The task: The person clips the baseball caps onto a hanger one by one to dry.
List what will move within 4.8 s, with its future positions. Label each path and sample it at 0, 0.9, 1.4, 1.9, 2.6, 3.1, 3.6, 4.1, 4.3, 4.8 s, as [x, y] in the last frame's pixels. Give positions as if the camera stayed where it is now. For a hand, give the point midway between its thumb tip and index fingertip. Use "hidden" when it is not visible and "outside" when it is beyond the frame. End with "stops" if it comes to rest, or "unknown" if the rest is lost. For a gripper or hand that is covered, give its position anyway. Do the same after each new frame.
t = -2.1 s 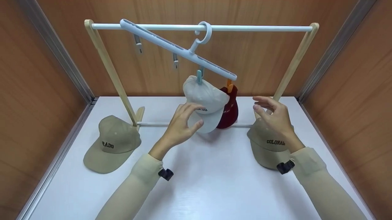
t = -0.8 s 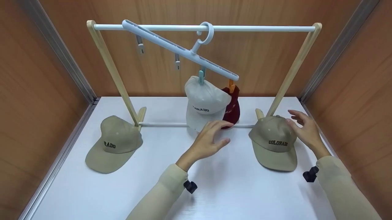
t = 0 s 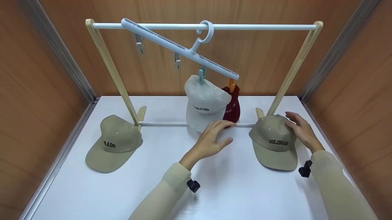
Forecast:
khaki baseball cap: [274, 142] [274, 144] [271, 146] [267, 147] [260, 148] [252, 148] [244, 147] [240, 147] [238, 147] [234, 149]
left hand: [231, 132] [231, 133] [231, 133] [230, 132] [230, 130] [231, 128] [231, 124] [230, 124] [229, 124] [226, 126]
right hand: [284, 116] [281, 118] [279, 120] [275, 120] [267, 120] [257, 122] [246, 123] [241, 123] [241, 124] [238, 124]

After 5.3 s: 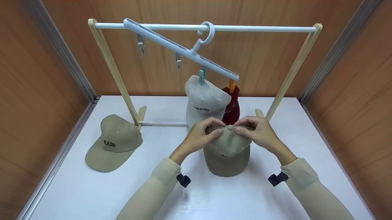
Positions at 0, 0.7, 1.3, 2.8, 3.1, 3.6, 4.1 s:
khaki baseball cap: [227, 150] [213, 150] [204, 148] [183, 130] [180, 126] [177, 121] [174, 116]
left hand: [221, 129] [209, 129] [199, 126] [179, 103] [176, 98] [173, 92] [170, 85]
right hand: [232, 127] [220, 129] [211, 128] [191, 107] [189, 103] [185, 97] [182, 91]

